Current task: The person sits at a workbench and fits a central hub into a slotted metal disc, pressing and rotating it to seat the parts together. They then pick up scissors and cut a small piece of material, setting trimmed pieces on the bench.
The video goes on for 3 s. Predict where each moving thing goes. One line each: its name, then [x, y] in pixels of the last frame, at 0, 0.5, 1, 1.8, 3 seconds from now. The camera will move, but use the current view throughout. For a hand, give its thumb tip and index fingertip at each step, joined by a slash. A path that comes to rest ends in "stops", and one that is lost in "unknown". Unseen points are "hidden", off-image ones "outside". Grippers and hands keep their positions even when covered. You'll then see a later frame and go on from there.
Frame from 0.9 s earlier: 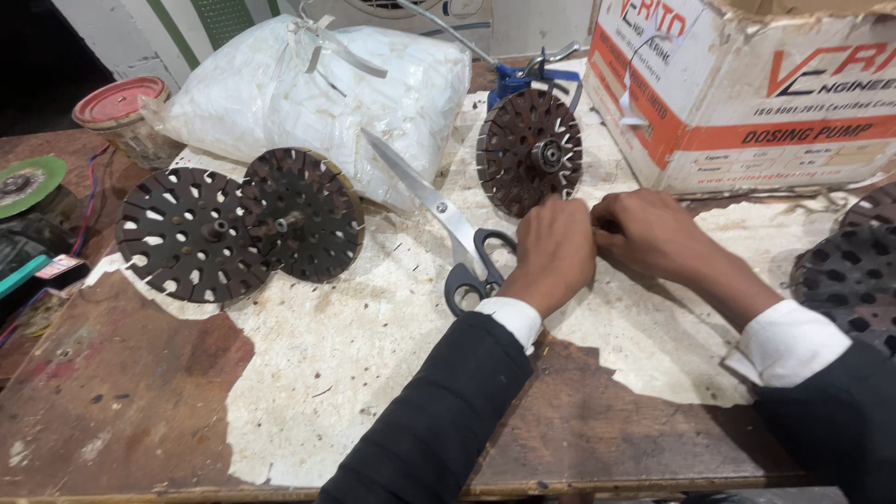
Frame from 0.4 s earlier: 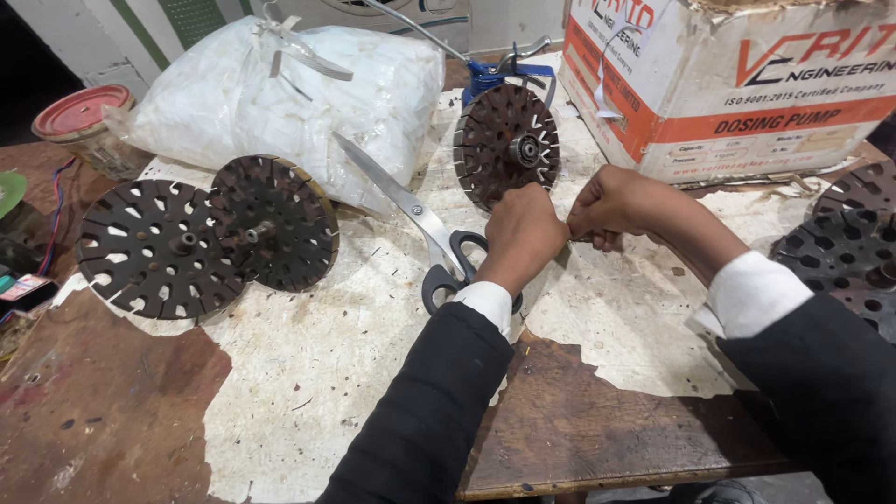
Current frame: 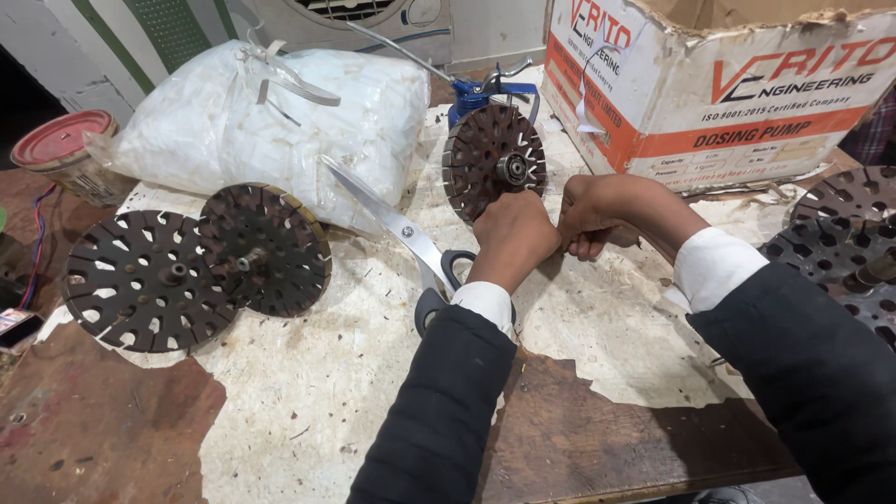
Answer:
small strip of insulating material: [561, 244] [557, 247] [552, 252] [544, 247] [543, 248]
left hand: [547, 237]/[533, 223] [544, 237]/[538, 227] [542, 237]/[527, 226] [532, 234]/[532, 245] [529, 252]/[523, 258]

